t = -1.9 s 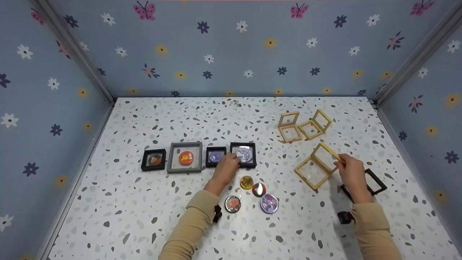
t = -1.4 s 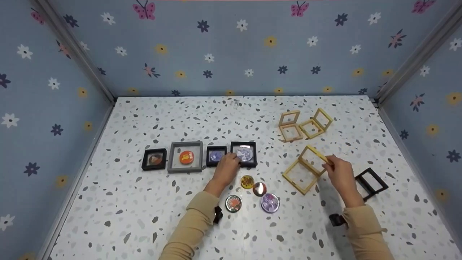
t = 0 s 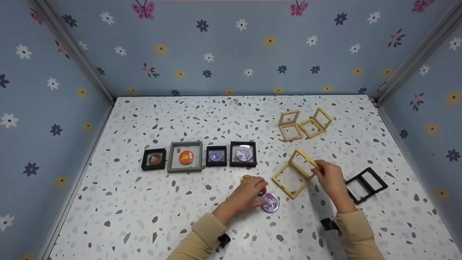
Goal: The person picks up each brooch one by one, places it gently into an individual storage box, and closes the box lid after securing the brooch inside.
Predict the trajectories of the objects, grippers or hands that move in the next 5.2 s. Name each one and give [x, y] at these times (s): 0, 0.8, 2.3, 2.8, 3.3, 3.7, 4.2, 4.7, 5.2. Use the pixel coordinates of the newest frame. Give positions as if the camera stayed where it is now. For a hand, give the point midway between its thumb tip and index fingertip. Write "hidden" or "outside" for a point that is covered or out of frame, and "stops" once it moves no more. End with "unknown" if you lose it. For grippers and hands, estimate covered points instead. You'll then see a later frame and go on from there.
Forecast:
large purple round brooch: [270, 203] [270, 203] [284, 187] [290, 180] stops
left hand: [262, 189] [269, 199] [280, 185] [287, 175] [288, 174] [287, 174] [287, 173] [277, 178] [272, 179]

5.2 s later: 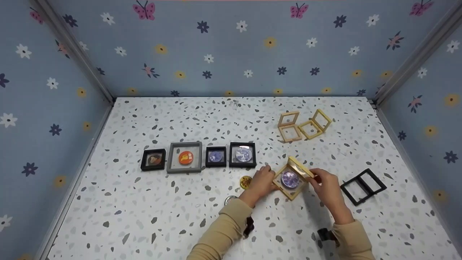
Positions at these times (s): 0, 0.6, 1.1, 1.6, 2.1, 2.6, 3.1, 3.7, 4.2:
right hand: [302, 171] [296, 181] [288, 189] [288, 193] [286, 194] [285, 194] [287, 195] [291, 192] [306, 186]

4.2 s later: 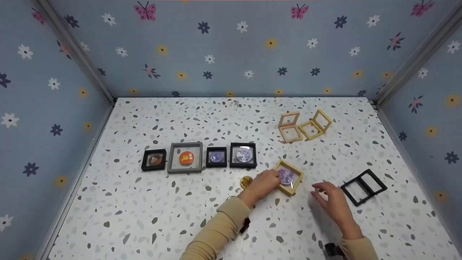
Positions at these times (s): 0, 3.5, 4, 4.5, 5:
large yellow display box: [287, 178] hidden [278, 155] stops
large purple round brooch: [286, 176] hidden [278, 154] stops
black display box: [364, 188] [355, 186] [346, 185] [336, 186] [327, 187]
right hand: [307, 187] [361, 179] [352, 179] [342, 180] [333, 181]

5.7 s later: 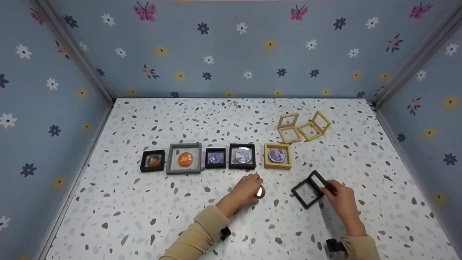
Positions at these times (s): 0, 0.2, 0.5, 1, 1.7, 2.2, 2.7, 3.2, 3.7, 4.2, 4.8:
black display box: [310, 190] [307, 190] [302, 191] [296, 192] stops
red-brown round brooch: [258, 191] [258, 191] [258, 192] [258, 192] [258, 193] [267, 195] [284, 195] [292, 194] stops
left hand: [254, 188] [254, 190] [255, 190] [254, 190] [255, 195] [262, 195] [279, 196] [286, 193] [288, 192] [288, 191] [284, 192]
right hand: [317, 183] [313, 183] [309, 184] [304, 185] stops

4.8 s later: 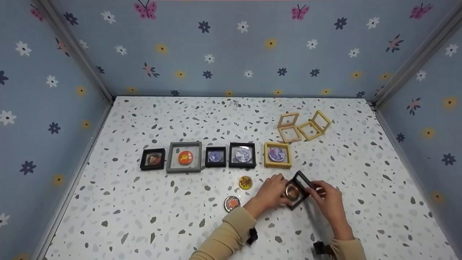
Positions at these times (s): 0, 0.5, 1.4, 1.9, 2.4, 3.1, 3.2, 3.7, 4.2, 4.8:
black display box: [295, 191] [295, 191] [291, 192] [291, 192] [291, 192] [291, 192] [291, 192] [292, 191] [297, 190] [303, 184]
red-brown round brooch: [292, 192] [292, 192] [292, 192] [292, 192] [292, 192] [292, 192] [292, 192] [292, 191] [296, 190] [302, 184]
left hand: [284, 191] [275, 192] [275, 191] [275, 191] [275, 190] [275, 191] [275, 190] [262, 184] [246, 183] [243, 182]
right hand: [303, 183] [304, 181] [297, 186] [290, 192] [285, 197] [283, 199] [283, 199] [286, 199] [293, 198] [301, 189]

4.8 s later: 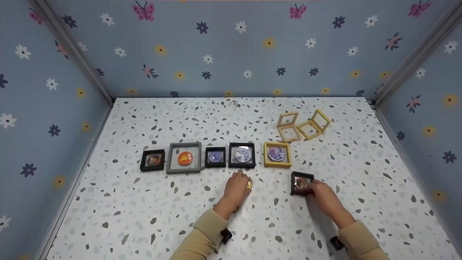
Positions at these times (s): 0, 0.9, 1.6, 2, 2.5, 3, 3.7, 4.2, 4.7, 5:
black display box: [302, 183] [307, 171] [306, 162] stops
red-brown round brooch: [302, 183] [306, 171] [306, 162] stops
yellow round brooch: [246, 183] [248, 184] [247, 181] [244, 181] [240, 182] [238, 184] [237, 187] [234, 189] stops
left hand: [243, 182] [245, 185] [244, 179] [241, 178] [238, 178] [236, 181] [234, 183] [232, 186] stops
right hand: [301, 188] [307, 176] [306, 166] [304, 163] [300, 153] [294, 128] [290, 116] [286, 114] [288, 114] [289, 118]

